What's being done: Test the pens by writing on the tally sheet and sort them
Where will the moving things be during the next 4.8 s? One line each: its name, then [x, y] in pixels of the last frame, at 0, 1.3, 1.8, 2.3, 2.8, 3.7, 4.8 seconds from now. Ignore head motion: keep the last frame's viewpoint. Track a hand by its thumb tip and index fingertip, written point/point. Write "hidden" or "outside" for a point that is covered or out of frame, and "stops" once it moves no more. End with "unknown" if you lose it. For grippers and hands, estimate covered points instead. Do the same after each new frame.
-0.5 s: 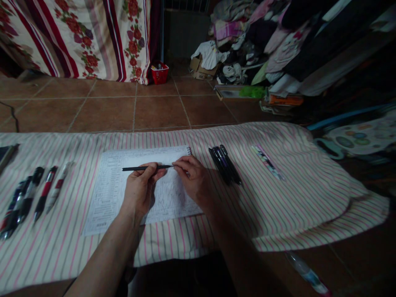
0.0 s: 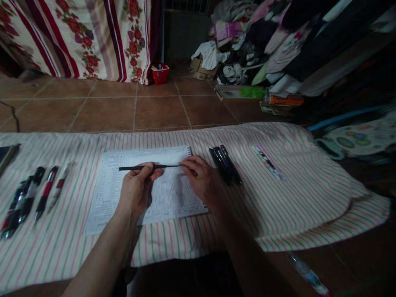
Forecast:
black pen barrel: [144, 167] [130, 166] [133, 167] [136, 166] [155, 169] [157, 168] [154, 172]
left hand: [152, 165]/[152, 165] [139, 166]/[140, 164] [141, 165]/[142, 165] [143, 165]/[143, 163] [163, 167]/[161, 167] [151, 161]/[150, 167] [152, 169]/[147, 168]
right hand: [183, 167]/[178, 165] [194, 170]/[189, 169] [189, 172]/[185, 171] [188, 171]/[184, 167] [170, 172]/[167, 165] [175, 172]/[172, 170] [174, 177]/[172, 175]

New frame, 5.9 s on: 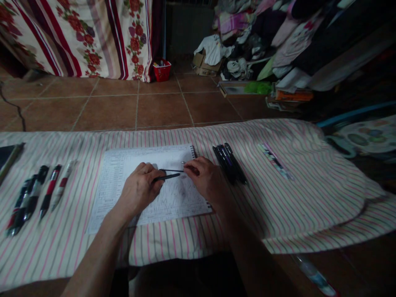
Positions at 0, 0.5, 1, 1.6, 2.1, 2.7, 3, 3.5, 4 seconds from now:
black pen barrel: [158, 178] [159, 177] [157, 177] [147, 166] [146, 167] [147, 166] [151, 168] [154, 168] [155, 169]
thin ink refill: [173, 171] [175, 172] [175, 173] [177, 161] [184, 158] [191, 156] [197, 154] stops
left hand: [160, 179]/[165, 176] [158, 179]/[164, 177] [158, 179]/[162, 178] [149, 170]/[149, 168] [147, 170]/[149, 167] [149, 170]/[151, 167] [151, 171]/[154, 168] [155, 171]/[159, 171] [155, 171]/[160, 171]
right hand: [185, 169]/[184, 169] [182, 169]/[182, 169] [181, 174]/[182, 175] [185, 167]/[186, 167] [191, 164]/[190, 162] [200, 158]/[198, 154] [208, 151]/[207, 151] stops

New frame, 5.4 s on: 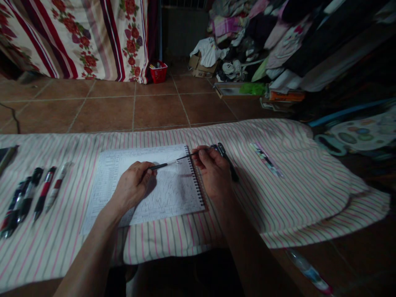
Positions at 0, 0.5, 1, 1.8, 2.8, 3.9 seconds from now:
left hand: [151, 170]/[156, 172] [151, 170]/[155, 174] [151, 171]/[156, 175] [154, 171]/[159, 170] [156, 172]/[159, 170] [161, 168]/[164, 171]
right hand: [200, 150]/[198, 150] [199, 150]/[198, 150] [198, 151]/[197, 150] [194, 152]/[191, 152] [193, 153]/[189, 153] [179, 171]/[173, 165]

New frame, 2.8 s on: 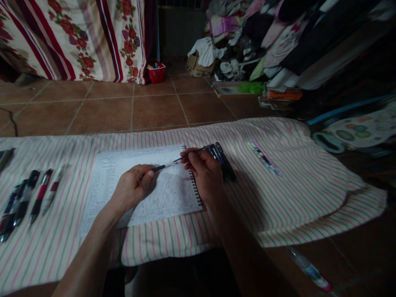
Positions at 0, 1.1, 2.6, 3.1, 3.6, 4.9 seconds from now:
right hand: [189, 153]/[186, 153] [176, 171]/[170, 165] unknown

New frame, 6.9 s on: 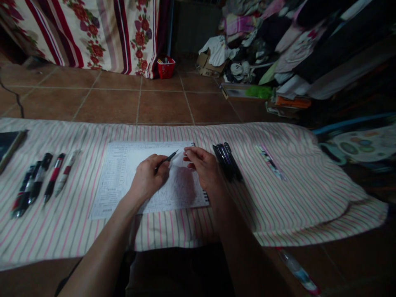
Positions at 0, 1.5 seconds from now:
black pen barrel: [164, 163] [172, 164]
small silver pen tip: [185, 153] [180, 163]
left hand: [167, 163]/[170, 164] [175, 165]/[178, 165]
right hand: [187, 151]/[185, 150] [180, 161]/[179, 159]

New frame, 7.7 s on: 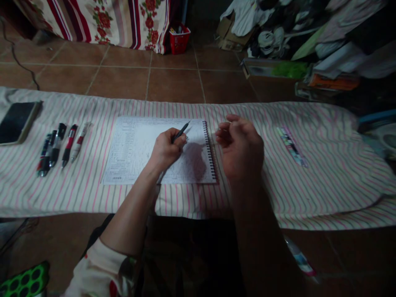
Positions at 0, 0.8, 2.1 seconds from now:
small silver pen tip: hidden [187, 137] [195, 129]
right hand: [229, 122]/[224, 120] [190, 137]/[188, 137] [198, 129]/[200, 126]

